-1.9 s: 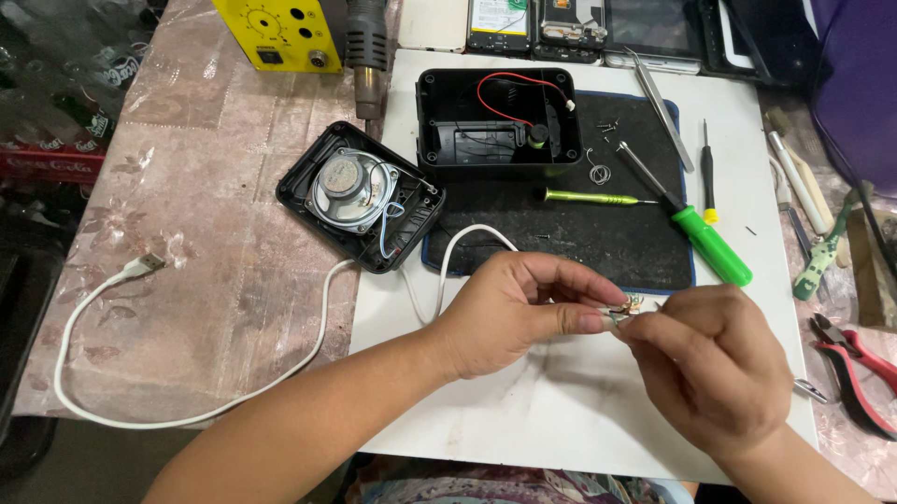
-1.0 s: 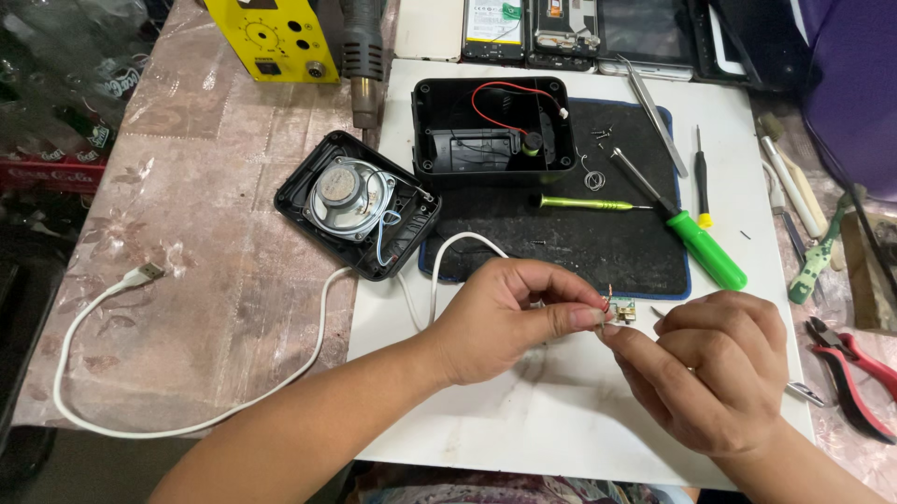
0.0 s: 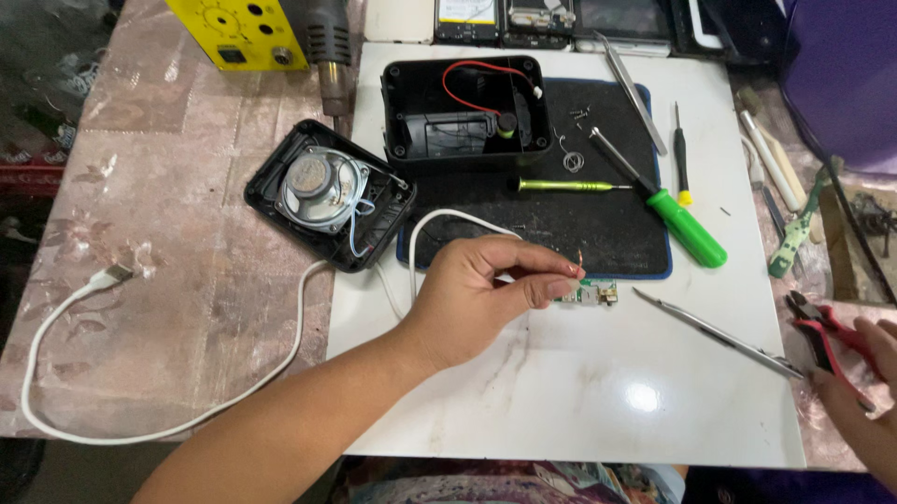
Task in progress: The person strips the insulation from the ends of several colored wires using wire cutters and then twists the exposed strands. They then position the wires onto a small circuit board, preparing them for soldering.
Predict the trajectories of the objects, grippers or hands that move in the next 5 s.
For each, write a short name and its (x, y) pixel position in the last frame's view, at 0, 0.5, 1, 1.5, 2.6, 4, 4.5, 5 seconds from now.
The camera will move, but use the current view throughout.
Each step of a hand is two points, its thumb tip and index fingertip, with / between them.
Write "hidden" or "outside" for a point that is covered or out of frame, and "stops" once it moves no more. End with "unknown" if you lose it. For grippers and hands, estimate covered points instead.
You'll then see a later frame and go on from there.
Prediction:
red-handled wire cutters: (824, 333) (824, 333) (824, 333) hidden (610, 302) (600, 296) (610, 325) (828, 317)
right hand: (823, 373)/(860, 325) (748, 358)/(758, 326) (690, 331)/(688, 309) (711, 303)/(713, 285) (614, 313)/(618, 255) (577, 305)/(621, 265) (607, 344)/(619, 322) (808, 320)/(811, 271)

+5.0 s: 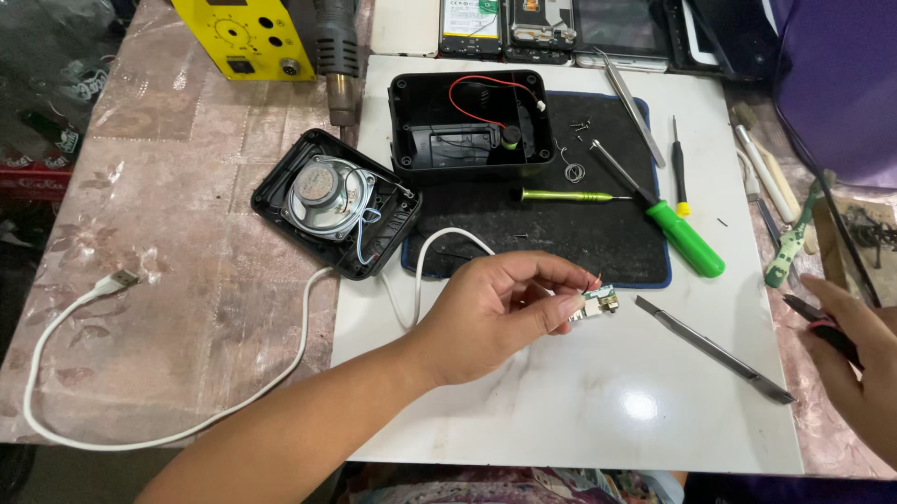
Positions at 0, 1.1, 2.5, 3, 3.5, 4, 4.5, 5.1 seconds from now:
red-handled wire cutters: (827, 329) (714, 334) (699, 331) (875, 344) (798, 343) stops
left hand: (571, 307)/(589, 286) (588, 337)/(598, 320) (590, 346)/(593, 335) (578, 314)/(583, 302) (580, 318)/(580, 310) (583, 319)/(590, 309) (574, 314)/(576, 300) (573, 312)/(575, 296)
right hand: (807, 332)/(809, 284) (647, 342)/(655, 308) (615, 337)/(637, 306) (831, 323)/(843, 317) (779, 349)/(800, 327) (620, 309)/(620, 303) (649, 323)/(637, 290) (625, 318)/(601, 306)

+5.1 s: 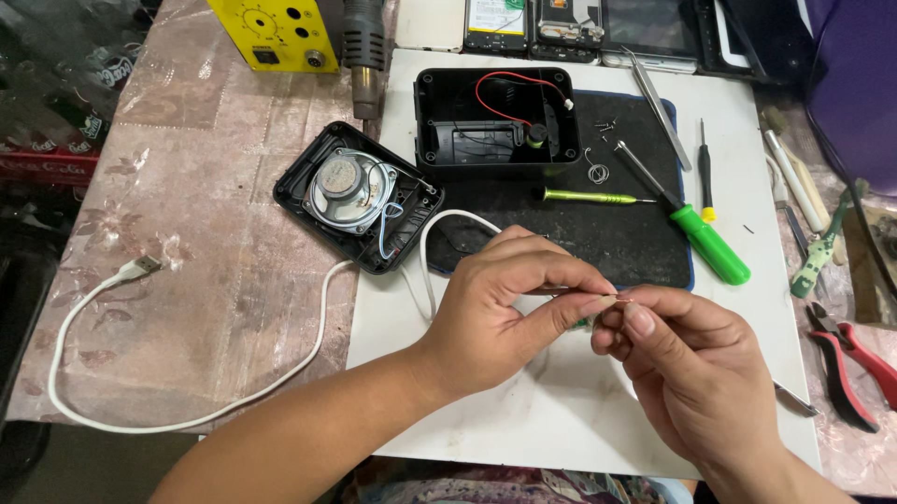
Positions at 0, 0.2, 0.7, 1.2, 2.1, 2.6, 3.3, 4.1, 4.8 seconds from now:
left hand: (598, 308)/(600, 292) (597, 311)/(601, 295) (599, 314)/(601, 297) (596, 313)/(598, 296) (600, 314)/(604, 299) (589, 292)/(587, 288) (590, 291)/(587, 289) (593, 301)/(603, 292) (581, 318)/(596, 301)
right hand: (646, 317)/(622, 304) (646, 317)/(623, 306) (650, 314)/(621, 307) (648, 314)/(622, 306) (633, 295)/(635, 292) (605, 304)/(623, 286) (611, 296)/(633, 273) (645, 286)/(641, 277) (645, 294)/(616, 309)

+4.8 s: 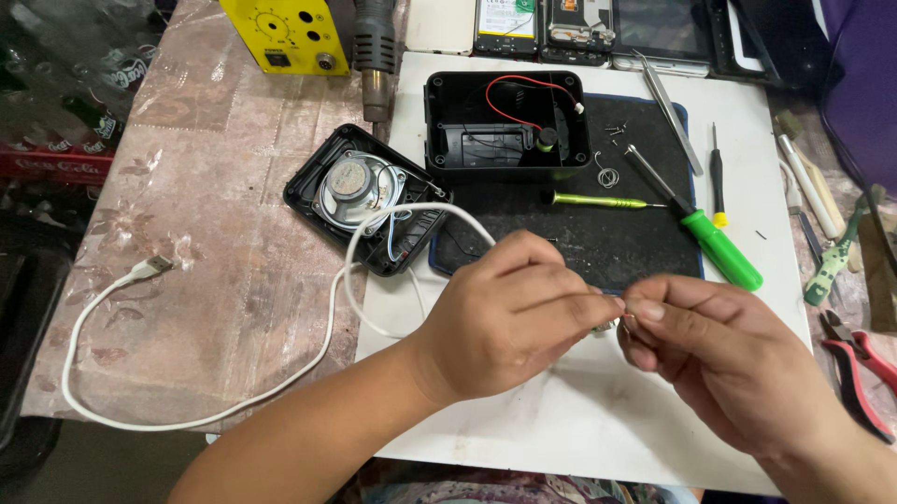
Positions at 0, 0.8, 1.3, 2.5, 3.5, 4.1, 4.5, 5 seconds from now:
left hand: (591, 326)/(607, 309) (608, 321)/(619, 313) (612, 332)/(616, 324) (613, 346)/(615, 337) (594, 351)/(611, 334) (589, 315)/(585, 307) stops
right hand: (655, 303)/(626, 317) (653, 300)/(668, 299) (651, 307)/(656, 310) (650, 326)/(643, 314) (644, 335)/(646, 324) (600, 407)/(578, 333) stops

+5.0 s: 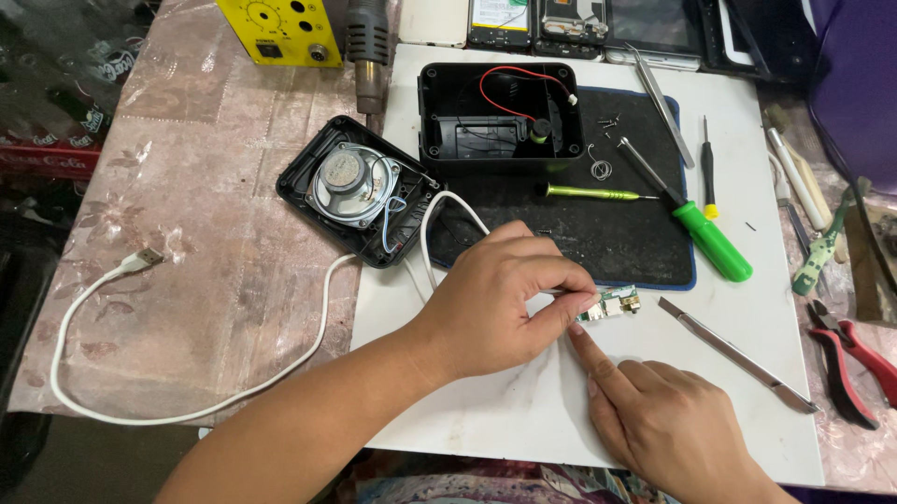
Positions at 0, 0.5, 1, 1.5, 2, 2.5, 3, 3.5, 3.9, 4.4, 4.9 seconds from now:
left hand: (587, 304)/(583, 297) (585, 305)/(581, 301) (582, 306)/(580, 299) (586, 304)/(588, 291) (583, 305)/(582, 287) (584, 306)/(578, 289) (583, 305)/(578, 290) (583, 309)/(577, 292) (582, 306)/(577, 294) (592, 328)/(594, 315) (595, 332)/(605, 317)
right hand: (591, 393)/(572, 324) (591, 394)/(571, 325) (589, 392)/(571, 325) (591, 390)/(568, 319) (587, 390)/(569, 321) (594, 386)/(578, 320) (596, 386)/(575, 318) (588, 385)/(576, 319) (596, 387)/(578, 323) (642, 334)/(643, 306) (633, 312)/(645, 310)

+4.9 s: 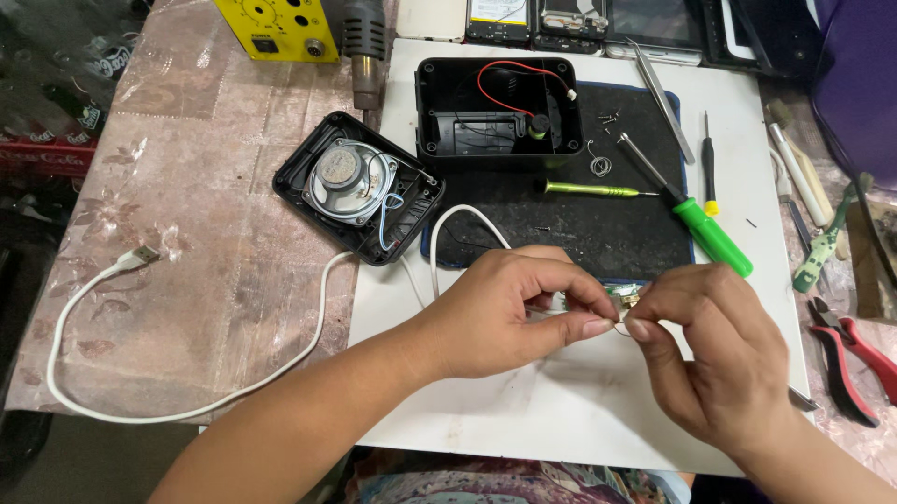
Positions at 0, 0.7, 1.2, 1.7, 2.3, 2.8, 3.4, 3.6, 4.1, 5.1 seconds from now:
left hand: (595, 331)/(605, 316) (598, 314)/(603, 306) (606, 322)/(609, 310) (607, 329)/(602, 310) (599, 328)/(601, 322) (588, 321)/(603, 310) (611, 340)/(608, 330) (599, 321)/(601, 302) (607, 321)/(608, 312) (606, 309)/(603, 306)
right hand: (634, 311)/(645, 309) (639, 311)/(641, 295) (643, 303)/(667, 281) (639, 316)/(642, 332) (643, 313)/(636, 303) (636, 315)/(630, 326) (629, 313)/(641, 305) (647, 308)/(653, 322) (636, 317)/(643, 280) (632, 307)/(631, 295)

